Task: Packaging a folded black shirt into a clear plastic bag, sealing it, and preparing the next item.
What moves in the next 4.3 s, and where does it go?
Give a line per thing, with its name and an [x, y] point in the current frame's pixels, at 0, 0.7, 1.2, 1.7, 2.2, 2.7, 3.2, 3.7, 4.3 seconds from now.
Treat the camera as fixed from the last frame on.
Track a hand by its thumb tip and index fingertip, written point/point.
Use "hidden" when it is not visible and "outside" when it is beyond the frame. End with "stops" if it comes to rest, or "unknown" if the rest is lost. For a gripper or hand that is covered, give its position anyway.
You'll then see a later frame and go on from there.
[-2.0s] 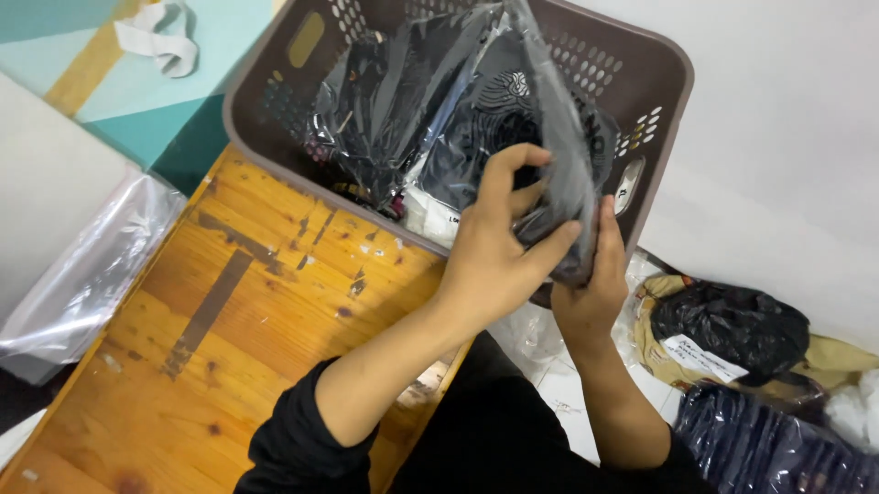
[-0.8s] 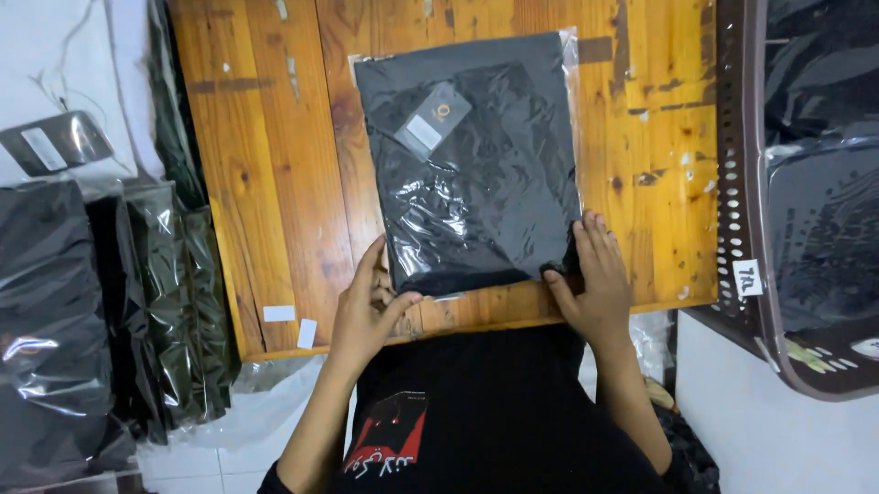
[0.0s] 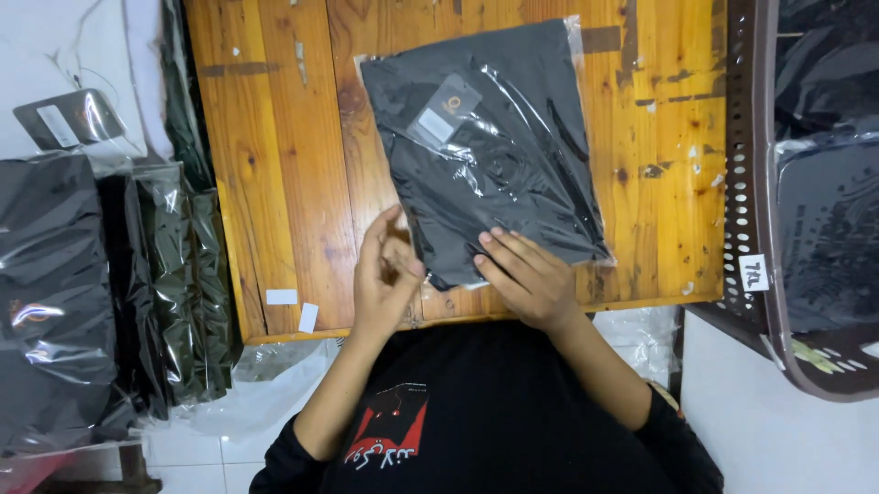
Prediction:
folded black shirt with tag: [483, 151] [487, 166] [484, 166] [496, 166] [565, 187] [561, 200] [551, 205] [549, 202] [489, 232]
clear plastic bag: [483, 151] [487, 166] [484, 166] [496, 166] [565, 187] [561, 200] [551, 205] [549, 202] [482, 230]
left hand: [416, 254]/[395, 208] [423, 232]/[393, 188] [426, 227]/[395, 186] [463, 251]/[428, 208] [475, 256]/[463, 225] [474, 247]/[470, 224] [452, 279]/[456, 245] [448, 272]/[427, 214] [365, 202]/[358, 212]
right hand: [490, 272]/[474, 258] [492, 291]/[494, 280] [488, 286]/[486, 278] [516, 261]/[537, 216] [549, 270]/[538, 232] [542, 288]/[527, 256] [523, 296]/[511, 272] [529, 288]/[521, 259] [542, 301]/[523, 264]

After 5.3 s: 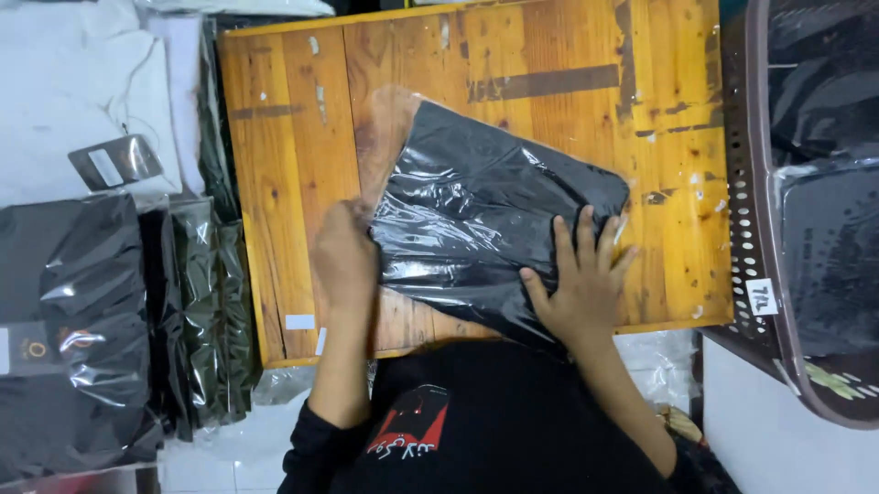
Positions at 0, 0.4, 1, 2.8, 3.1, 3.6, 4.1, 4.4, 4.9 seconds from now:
folded black shirt with tag: [494, 220] [515, 223] [520, 222] [380, 230] [384, 228] [351, 262] [398, 229] [407, 213] [403, 200]
clear plastic bag: [488, 217] [504, 223] [509, 220] hidden [687, 113] stops
left hand: [356, 219]/[355, 213] [375, 227]/[383, 222] [400, 203]/[403, 186] [315, 279]/[289, 268] [319, 272]/[292, 254] [275, 318]/[262, 266] [352, 226]/[347, 186] [319, 286]/[299, 252] [361, 315]/[311, 259]
right hand: [523, 272]/[557, 219] [626, 228]/[650, 193] [633, 233]/[637, 219] unknown

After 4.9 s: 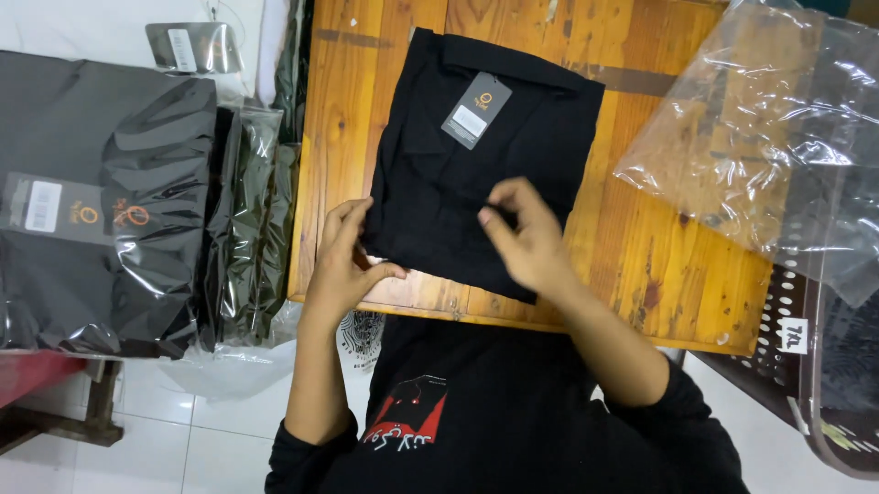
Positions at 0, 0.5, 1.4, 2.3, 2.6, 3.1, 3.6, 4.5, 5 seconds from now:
folded black shirt with tag: [481, 162] [479, 158] [497, 190] [495, 196] [495, 195] [496, 189] [497, 192] [489, 194] [487, 194]
left hand: [407, 268]/[370, 200] [373, 243]/[370, 242] [411, 152]/[403, 126] [415, 118]/[435, 107] [404, 110]/[423, 100] [446, 207]/[479, 167] [497, 192]/[499, 173] [485, 169]/[481, 169] [483, 174]/[487, 169]
right hand: [484, 212]/[492, 199] [441, 265]/[440, 210] [426, 211]/[439, 174] [467, 195]/[454, 191] [476, 200]/[469, 206] [557, 172]/[540, 172] [558, 205]/[515, 174] [502, 166]/[500, 169] [499, 168]/[499, 175]

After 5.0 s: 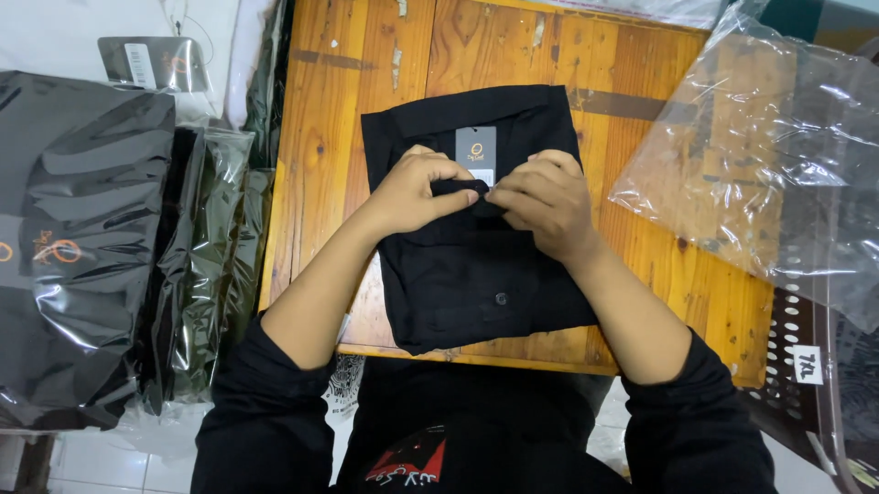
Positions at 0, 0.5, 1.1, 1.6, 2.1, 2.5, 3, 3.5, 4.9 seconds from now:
right hand: [493, 189]/[492, 196] [492, 182]/[492, 202] [482, 196]/[494, 194] [494, 168]/[498, 182] [500, 158]/[494, 182] [494, 157]/[489, 178] [505, 163]/[503, 180] [500, 173]/[499, 186] [483, 188]/[494, 185]

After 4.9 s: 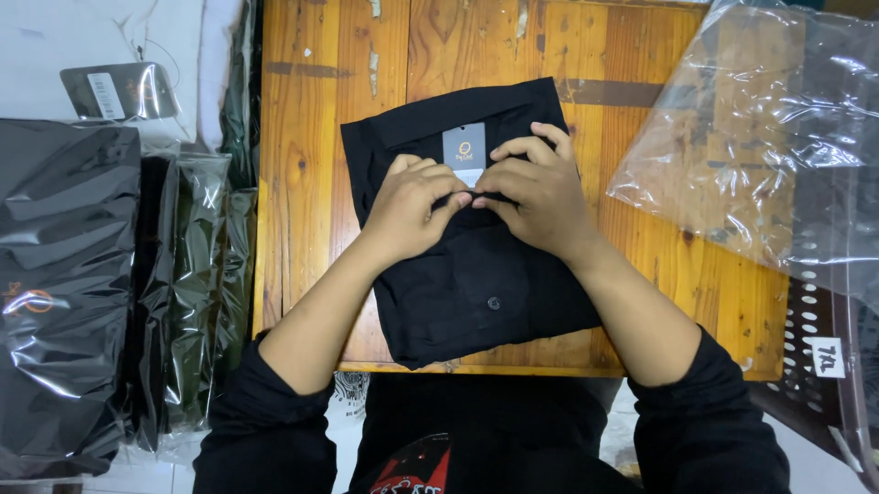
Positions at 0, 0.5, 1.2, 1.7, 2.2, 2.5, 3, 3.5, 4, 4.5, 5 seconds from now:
left hand: [470, 199]/[466, 201] [465, 198]/[460, 205] [462, 194]/[461, 201] [472, 214]/[467, 197] [465, 211]/[463, 208] [465, 202]/[466, 197] [463, 196]/[469, 192] [467, 195]/[465, 189] [464, 184]/[469, 180] stops
right hand: [470, 194]/[481, 191] [471, 190]/[483, 191] [471, 191]/[478, 196] [469, 192]/[477, 191] [472, 199]/[479, 195] [476, 189]/[478, 191] [472, 194]/[474, 187] [479, 178]/[476, 181] [493, 170]/[479, 176] [497, 162]/[483, 177] [482, 167]/[481, 173]

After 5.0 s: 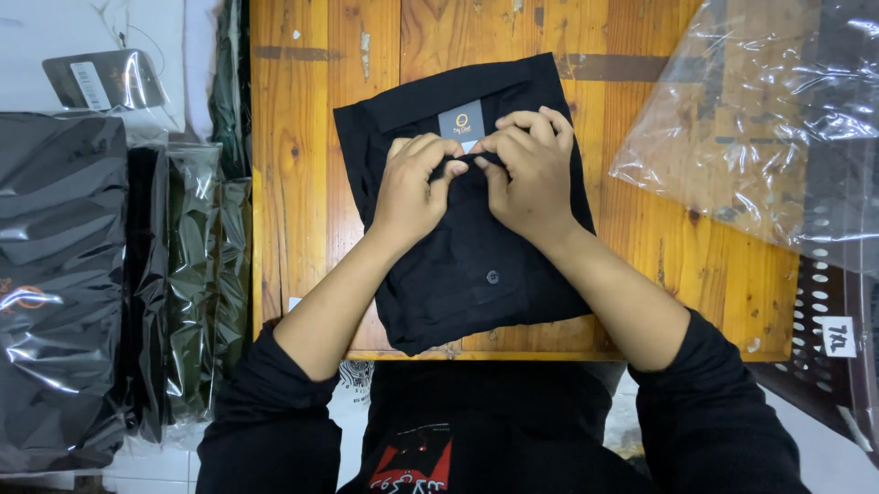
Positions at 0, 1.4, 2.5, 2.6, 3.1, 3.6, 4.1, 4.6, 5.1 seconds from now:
left hand: [467, 164]/[463, 160] [459, 183]/[447, 145] [426, 179]/[413, 186] [446, 224]/[419, 192] [477, 199]/[444, 214] [480, 183]/[483, 155] [458, 80]/[473, 79] [481, 81]/[466, 89] [495, 89]/[495, 50]
right hand: [478, 149]/[478, 155] [522, 136]/[512, 108] [534, 141]/[506, 127] [527, 148]/[499, 131] [573, 110]/[536, 81] [531, 108]/[523, 99] [524, 123]/[519, 137] [525, 138]/[522, 118] [557, 116]/[542, 85]

